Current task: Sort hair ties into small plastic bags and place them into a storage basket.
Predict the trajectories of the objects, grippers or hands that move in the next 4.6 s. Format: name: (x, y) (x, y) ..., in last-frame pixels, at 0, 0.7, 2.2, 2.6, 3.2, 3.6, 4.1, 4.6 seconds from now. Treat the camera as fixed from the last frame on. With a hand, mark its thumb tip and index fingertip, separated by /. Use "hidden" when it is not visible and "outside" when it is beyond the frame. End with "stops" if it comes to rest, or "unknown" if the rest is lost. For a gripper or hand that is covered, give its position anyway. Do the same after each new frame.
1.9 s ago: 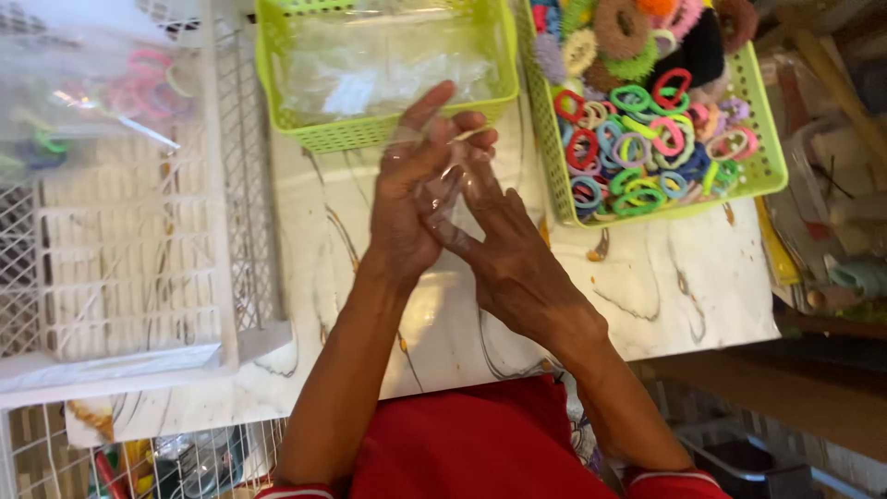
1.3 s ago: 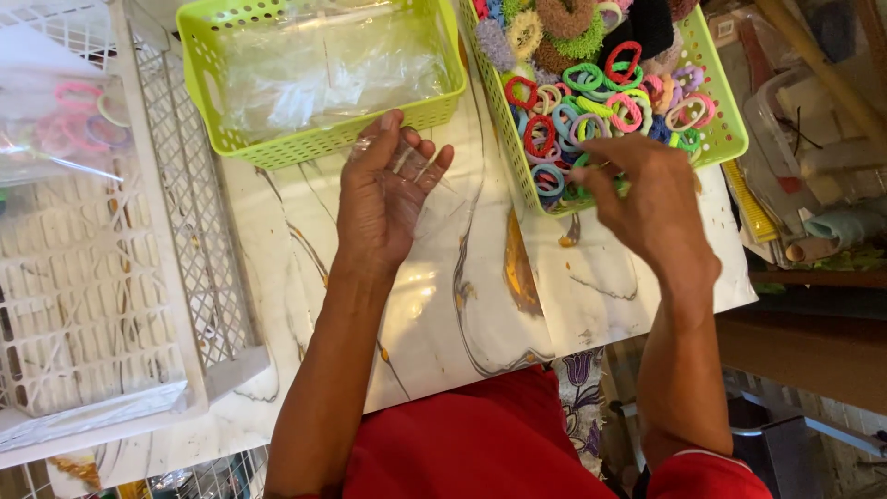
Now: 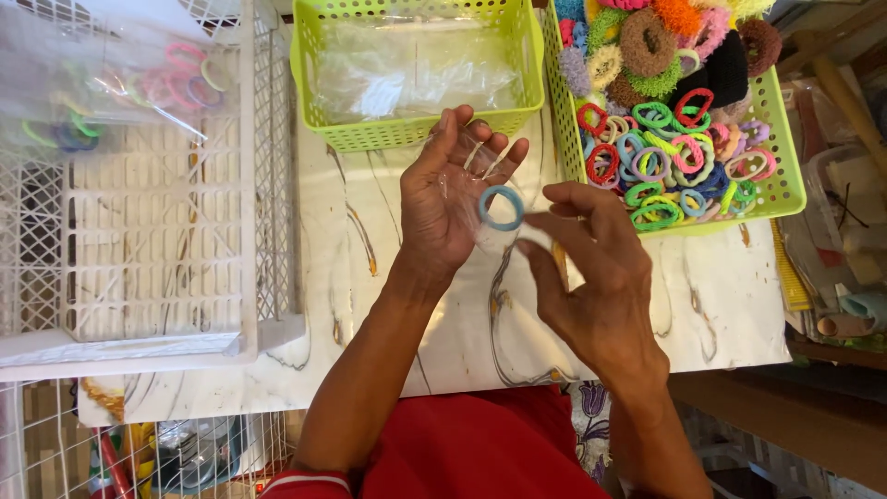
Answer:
small clear plastic bag: (478, 187) (489, 183) (135, 51) (163, 44) (218, 46) stops
light blue hair tie: (500, 208) (507, 197) (147, 69) (186, 70) (236, 64) (225, 67) stops
small clear plastic bag: hidden hidden hidden hidden hidden hidden (359, 5) (400, 21)
left hand: (443, 118)/(465, 115) (455, 144)/(479, 114) (119, 77)/(98, 85) (166, 76)/(104, 45) (220, 80)/(191, 55) (199, 79)/(182, 71) (209, 57)/(199, 54) (312, 139)/(249, 67)
right hand: (527, 240)/(535, 208) (573, 232)/(561, 210) (463, 188)/(462, 153) (421, 161)/(418, 139) (362, 40)/(366, 1) (374, 35)/outside outside (479, 71)/(475, 69)

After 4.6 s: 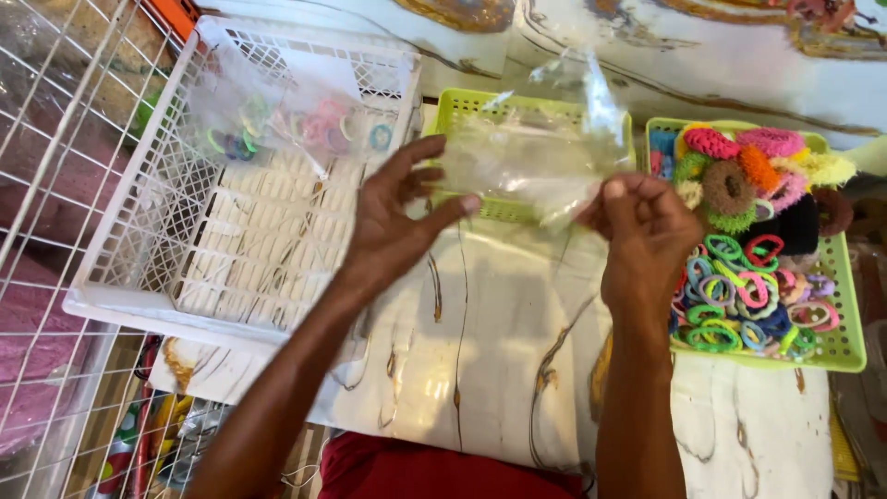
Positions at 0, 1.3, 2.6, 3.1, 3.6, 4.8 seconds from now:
small clear plastic bag: (561, 139) (564, 298) (499, 198) (497, 177) (497, 158) (594, 163)
left hand: (472, 201)/(444, 142) (471, 246)/(446, 225) (503, 217)/(492, 203) (490, 206)/(484, 188) (488, 200)/(480, 187) (600, 163)/(612, 119)
right hand: (613, 186)/(609, 184) (593, 295)/(587, 299) (531, 224)/(537, 217) (526, 202)/(537, 198) (514, 206)/(522, 191) (683, 205)/(616, 159)

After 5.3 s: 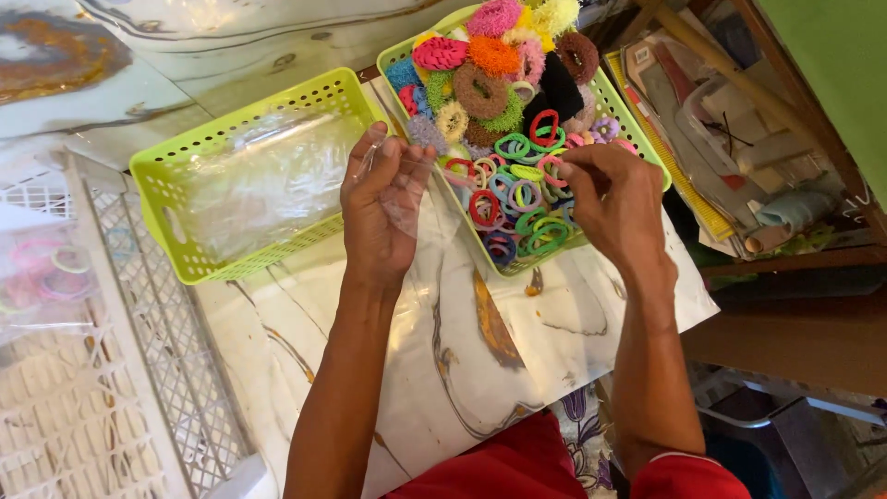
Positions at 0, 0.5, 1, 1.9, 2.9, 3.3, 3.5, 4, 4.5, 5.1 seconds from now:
small clear plastic bag: (394, 183) (414, 178) (395, 188) (340, 221) outside outside outside outside outside outside
pink hair tie: (554, 171) (557, 180) (484, 216) (378, 209) (52, 348) outside outside outside outside outside
left hand: (390, 148)/(381, 125) (398, 142)/(400, 127) (367, 155)/(364, 134) (328, 218)/(292, 178) (23, 370)/outside outside outside outside outside outside
right hand: (557, 172)/(557, 164) (565, 193)/(574, 184) (501, 216)/(501, 205) (401, 238)/(394, 228) (7, 300)/outside (12, 264)/outside (25, 295)/outside outside outside outside

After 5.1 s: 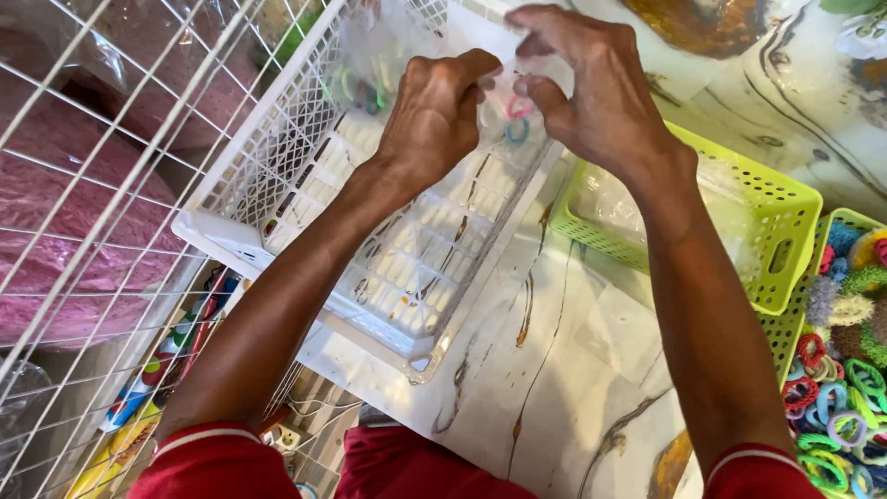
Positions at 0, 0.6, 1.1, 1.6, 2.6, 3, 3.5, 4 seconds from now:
small clear plastic bag: (513, 83) (518, 78) (476, 109) (490, 96) (516, 134) (526, 148) stops
pink hair tie: (521, 105) (528, 90) (485, 118) (491, 115) (522, 165) stops
small clear plastic bag: (631, 330) (631, 330) (631, 330) (631, 330) (631, 330) (638, 396) (651, 411) (651, 401)
left hand: (468, 89)/(498, 60) (507, 187)/(529, 166) (484, 194)/(478, 193) (489, 163)/(494, 137) (550, 256)/(563, 235) (633, 404)/(612, 338) (637, 411)/(634, 397) (630, 408)/(627, 381)
right hand: (529, 77)/(524, 17) (546, 65)/(525, 61) (490, 99)/(477, 92) (566, 53)/(568, 32) (630, 394)/(679, 369) (665, 443)/(675, 421) (705, 460)/(728, 436) (701, 451)/(736, 429)

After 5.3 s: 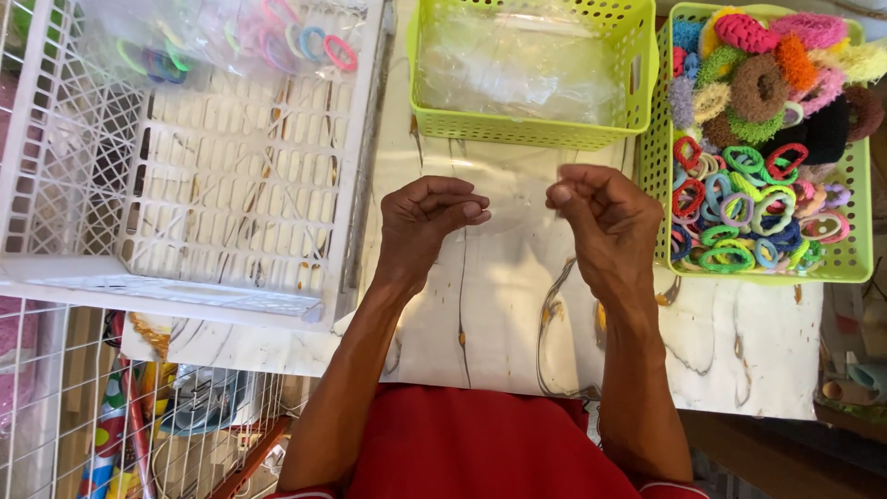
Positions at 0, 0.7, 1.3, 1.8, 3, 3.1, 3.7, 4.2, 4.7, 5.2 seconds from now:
small clear plastic bag: (516, 211) (508, 203) (579, 204) (682, 235) (795, 206) (802, 206) (726, 143) outside outside outside
pale green hair tie: (773, 211) (773, 211) (773, 211) (773, 211) (877, 182) (801, 191) (734, 143) outside outside outside
left hand: (473, 208)/(469, 189) (477, 204)/(477, 186) (531, 243)/(541, 182) (674, 287)/(714, 233) (774, 265)/(800, 207) (778, 264)/(806, 206) (721, 177)/(738, 117) outside outside (328, 38)/outside
right hand: (563, 187)/(573, 164) (549, 191)/(537, 180) (580, 234)/(581, 223) (753, 241)/(748, 222) outside outside (727, 185)/(759, 144) outside outside (503, 23)/outside

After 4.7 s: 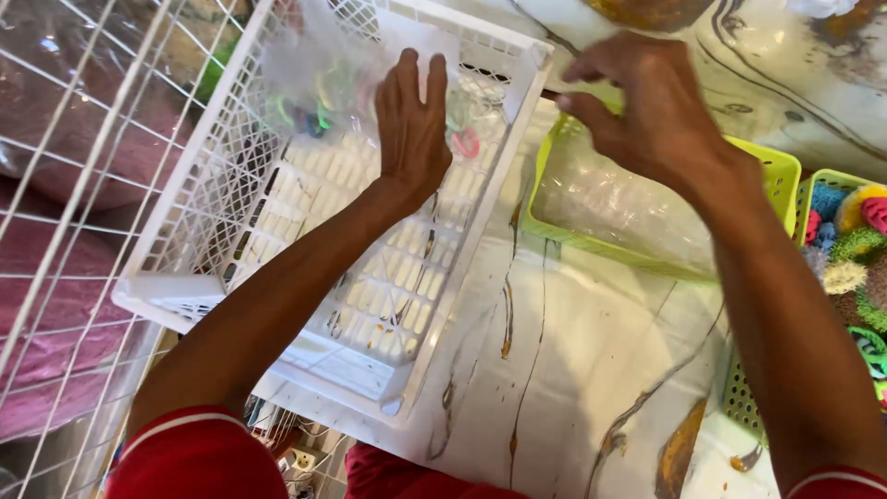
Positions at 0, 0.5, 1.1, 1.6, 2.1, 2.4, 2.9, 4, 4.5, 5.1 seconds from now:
small clear plastic bag: hidden hidden (644, 191) (637, 197) (815, 185) (634, 325) (614, 327) (614, 299) (640, 309) (628, 326)
left hand: (430, 125)/(438, 64) (467, 162)/(472, 131) (492, 202)/(501, 171) (578, 456)/(591, 419) (584, 438)/(581, 391) (641, 361)/(618, 285) (597, 318)/(579, 297) (602, 324)/(581, 305) (622, 349)/(602, 312) (654, 383)/(653, 339)
right hand: (567, 101)/(572, 78) (642, 198)/(664, 154) (662, 209)/(687, 182) (671, 221)/(680, 210) (861, 234)/outside (678, 381)/(713, 320) (629, 361)/(646, 329) (653, 341)/(658, 323) (655, 378)/(657, 360) (702, 436)/(662, 353)

